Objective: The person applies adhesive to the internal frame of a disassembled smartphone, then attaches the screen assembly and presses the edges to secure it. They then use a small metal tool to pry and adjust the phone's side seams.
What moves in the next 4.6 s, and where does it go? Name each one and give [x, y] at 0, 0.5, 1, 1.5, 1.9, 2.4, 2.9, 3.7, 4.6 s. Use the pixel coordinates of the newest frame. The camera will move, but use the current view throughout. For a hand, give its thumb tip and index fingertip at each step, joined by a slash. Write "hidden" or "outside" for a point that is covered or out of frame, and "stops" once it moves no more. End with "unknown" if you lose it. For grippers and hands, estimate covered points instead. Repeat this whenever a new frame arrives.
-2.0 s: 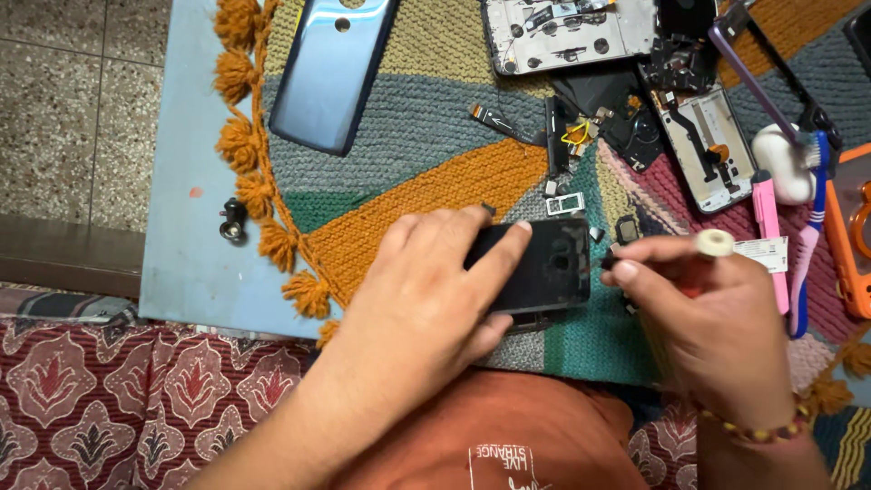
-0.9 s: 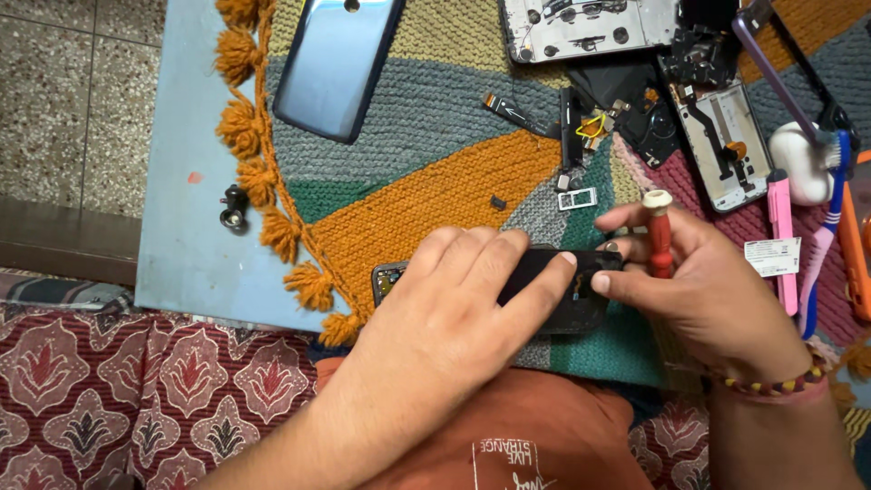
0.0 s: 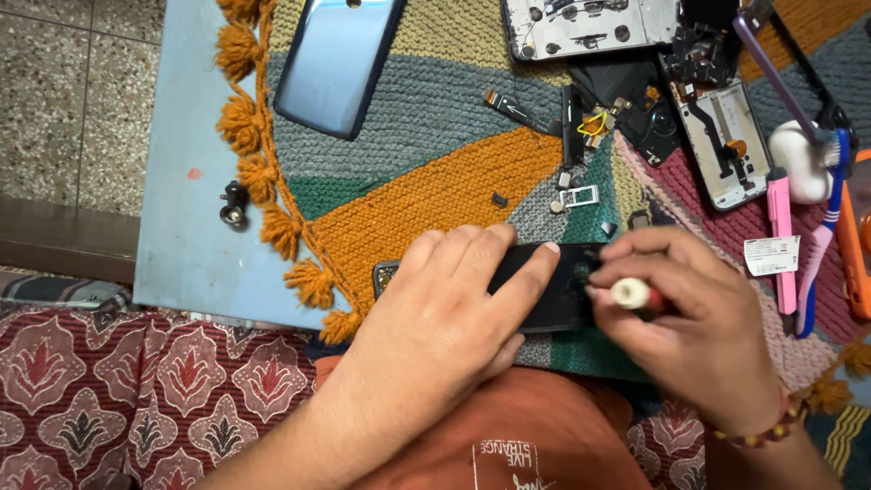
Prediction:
black glass phone back panel: [506, 289] [510, 289] [515, 288] [530, 287] [530, 290] [528, 297] [553, 321] [551, 321] [568, 334]
red screwdriver with cream cap: [645, 299] [682, 275] [666, 282] [673, 275] [676, 268] [667, 287] [707, 322] [717, 350] [729, 401]
left hand: [513, 332]/[548, 248] [512, 331]/[547, 246] [522, 309]/[558, 243] [530, 313]/[574, 245] [522, 316]/[568, 247] [522, 320]/[568, 258] [542, 350]/[593, 310] [540, 357]/[585, 314] [553, 367]/[603, 343]
right hand: [600, 300]/[607, 274] [617, 281]/[617, 272] [602, 275]/[609, 267] [606, 272]/[619, 268] [607, 278]/[614, 241] [592, 296]/[597, 275] [618, 332]/[635, 307] [620, 334]/[682, 286] [635, 338]/[668, 333]

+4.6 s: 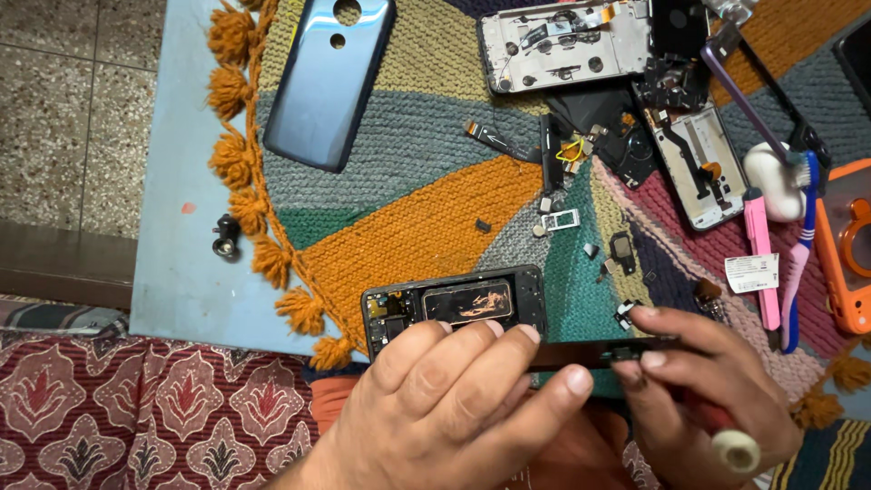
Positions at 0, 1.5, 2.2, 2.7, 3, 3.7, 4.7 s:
black glass phone back panel: [551, 357] [562, 422] [562, 405] [558, 393] [552, 391] [542, 414] [569, 349]
red screwdriver with cream cap: [710, 419] hidden [724, 391] [662, 423] [650, 425] [686, 352] [640, 435]
left hand: [533, 392]/[578, 369] [587, 481]/[609, 419] [548, 447]/[590, 360] [532, 446]/[598, 356] [543, 444]/[594, 354] [548, 462]/[594, 372] [518, 351]/[534, 318]
right hand: [619, 357]/[650, 352] [698, 434]/[693, 377] [622, 383]/[658, 359] [594, 368]/[608, 334] [587, 376]/[589, 342] [598, 380]/[603, 340] [549, 438]/[541, 354]

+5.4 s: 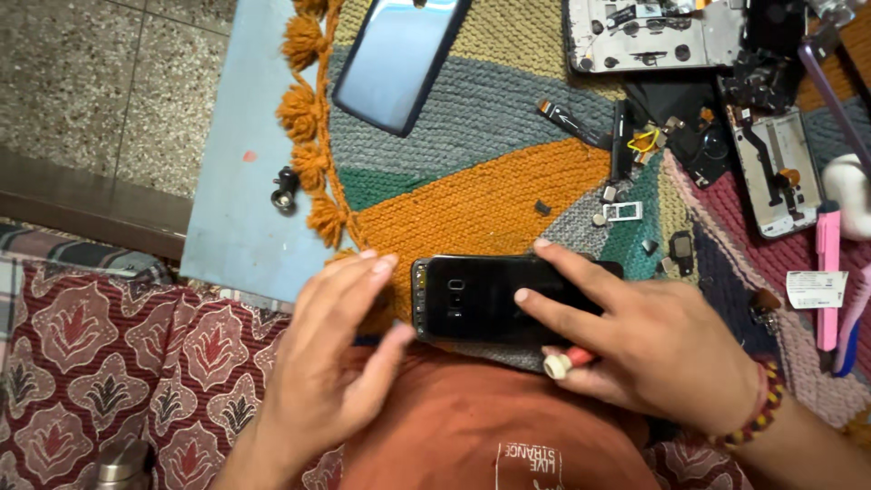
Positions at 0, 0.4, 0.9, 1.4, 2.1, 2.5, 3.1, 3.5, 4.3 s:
black glass phone back panel: [520, 299] [507, 299] [502, 297] [497, 296] [497, 299] [497, 291] [503, 284] hidden hidden
black smartphone body: [506, 299] [506, 299] [506, 299] [506, 299] [500, 298] [501, 294] [509, 286] [524, 239] [395, 13]
red screwdriver with cream cap: [577, 358] [557, 355] [551, 351] [550, 347] [610, 353] [613, 359] [606, 349] [639, 314] [603, 376]
blue phone back cover: [404, 46] [404, 46] [404, 46] [404, 46] [404, 46] [404, 46] [404, 46] [404, 46] [415, 22]
left hand: [405, 332]/[381, 262] [429, 360]/[402, 244] [427, 354]/[423, 261] [424, 348]/[428, 295] [421, 348]/[425, 292] [425, 340]/[426, 276] [421, 309]/[436, 270] [489, 256]/[386, 155] [408, 86]/outside
right hand: [556, 368]/[527, 301] [546, 365]/[503, 299] [538, 358]/[504, 299] [535, 357]/[499, 296] [573, 361]/[563, 302] [576, 336]/[577, 292] [578, 329]/[574, 282] [574, 304]/[559, 275] [535, 382]/[530, 348]

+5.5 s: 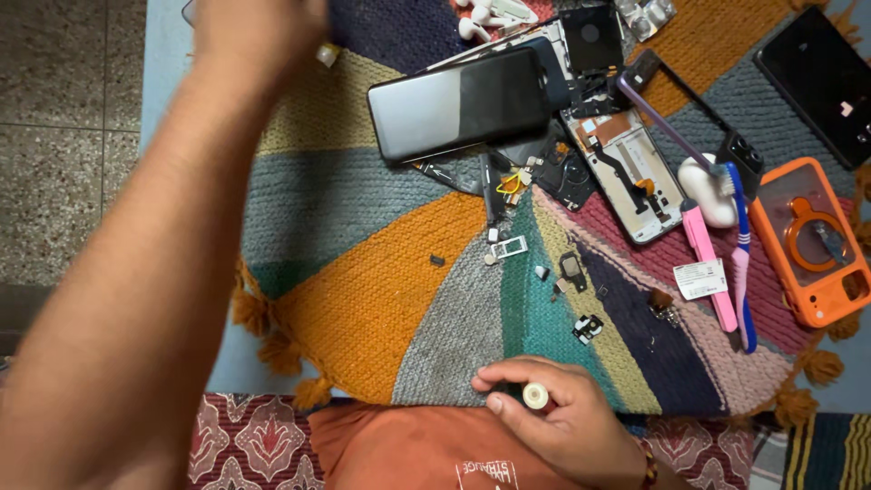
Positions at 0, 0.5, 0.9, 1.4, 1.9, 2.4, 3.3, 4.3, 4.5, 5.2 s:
red screwdriver with cream cap: [525, 395] [560, 366] [657, 273] stops
silver-grey smartphone: hidden [286, 4] [376, 209] [417, 306] [414, 340] [455, 396] [513, 401] [525, 401] [524, 401] [516, 396]
right hand: [495, 404]/[485, 379] [528, 376]/[523, 343] [650, 285]/[674, 251] outside outside [520, 388]/[521, 362] [501, 465]/[537, 466] [536, 473]/[555, 459] [538, 477]/[559, 453] [543, 405]/[609, 409]

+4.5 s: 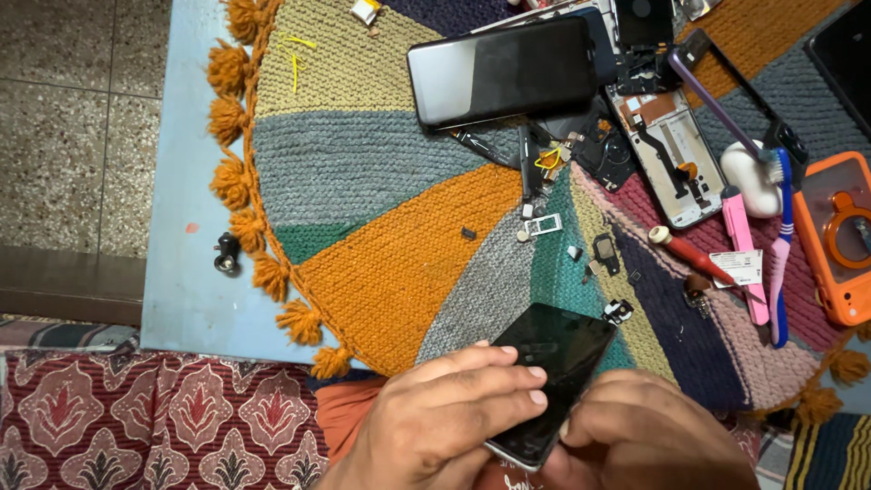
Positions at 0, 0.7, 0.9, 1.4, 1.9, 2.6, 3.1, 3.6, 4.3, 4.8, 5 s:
silver-grey smartphone: [544, 384] [541, 377] [538, 372] [528, 365] [533, 368] [525, 390] [499, 386] [540, 391] [573, 403] [573, 404] [565, 403]
left hand: [495, 435]/[532, 401] [478, 416]/[526, 384] [483, 410]/[523, 379] [478, 398]/[506, 372] [471, 403]/[513, 376] [460, 422]/[502, 396] [487, 388]/[491, 354] [508, 415]/[572, 347] [592, 439]/[602, 330] [590, 413]/[614, 342] [587, 401]/[604, 342]
right hand: [552, 462]/[574, 439] [565, 389]/[636, 395] [568, 375]/[643, 376] [561, 371]/[635, 366] [565, 371]/[642, 361] [601, 384]/[659, 376] [588, 428]/[586, 367] [558, 444]/[531, 374] [625, 428]/[735, 412] [618, 409]/[712, 394] [613, 400]/[680, 378]

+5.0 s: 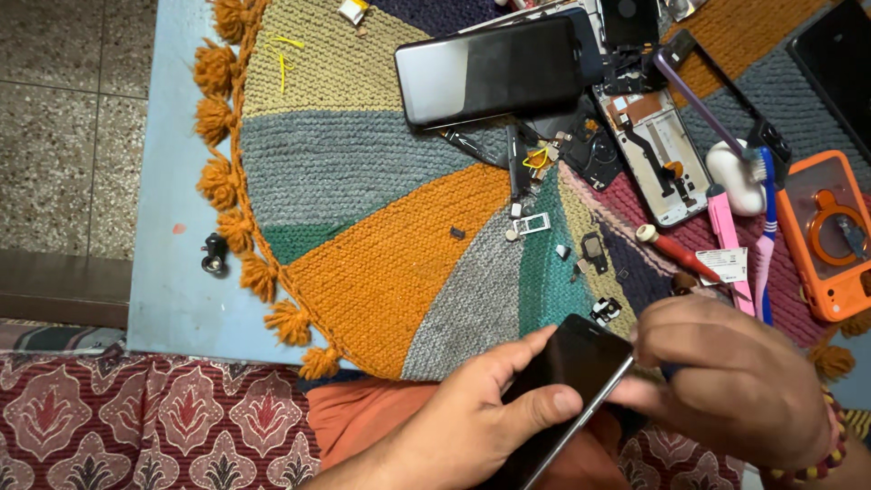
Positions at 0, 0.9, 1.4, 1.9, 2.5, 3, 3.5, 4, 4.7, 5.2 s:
silver-grey smartphone: [555, 402] [541, 399] [537, 395] [524, 372] [501, 335] [513, 335] [510, 335] [540, 398] [551, 422] [571, 438]
left hand: [576, 400]/[594, 340] [547, 355]/[584, 346] [540, 354]/[572, 338] [555, 366]/[569, 331] [466, 259]/[523, 312] [446, 262]/[532, 297] [448, 263]/[554, 322] [534, 341]/[590, 341] [560, 360]/[613, 350] [569, 408]/[592, 346]
right hand: [603, 398]/[668, 375] [572, 454]/[559, 428] [541, 480]/[528, 449] [516, 482]/[516, 468] [508, 468]/[553, 357] [542, 422]/[550, 365] [538, 438]/[555, 371] [564, 405]/[572, 300] [515, 443]/[589, 359] [532, 443]/[598, 381]

